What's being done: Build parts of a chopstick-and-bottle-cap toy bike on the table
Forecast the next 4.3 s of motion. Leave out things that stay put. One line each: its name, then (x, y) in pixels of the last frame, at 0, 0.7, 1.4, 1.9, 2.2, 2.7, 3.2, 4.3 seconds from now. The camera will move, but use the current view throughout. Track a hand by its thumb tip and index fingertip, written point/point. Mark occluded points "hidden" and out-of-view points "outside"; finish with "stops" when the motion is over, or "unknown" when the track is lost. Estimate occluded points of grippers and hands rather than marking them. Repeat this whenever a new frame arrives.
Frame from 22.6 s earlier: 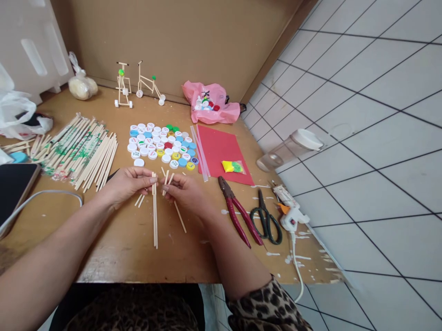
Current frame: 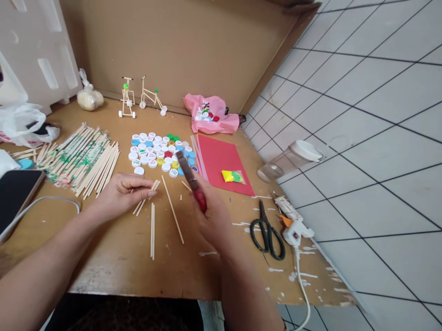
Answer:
red-handled pliers: (193, 183) (178, 192) (178, 194) (178, 193) (196, 187) (193, 220) (190, 225) (190, 228)
pair of longer cut chopstick pieces: (152, 190) (154, 189) (154, 192) (153, 190) (154, 204) (159, 225) (159, 229) (159, 233)
left hand: (157, 192)/(160, 191) (151, 191)/(161, 195) (142, 188)/(159, 194) (149, 190)/(159, 196) (160, 209)/(160, 211) (165, 231)/(163, 232) (166, 238)/(163, 235) (164, 235)/(166, 236)
right hand: (188, 199)/(182, 172) (194, 195)/(184, 169) (197, 197)/(185, 172) (197, 201)/(180, 175) (201, 209)/(184, 182) (204, 251)/(191, 243) (203, 259)/(190, 251) (208, 255)/(185, 246)

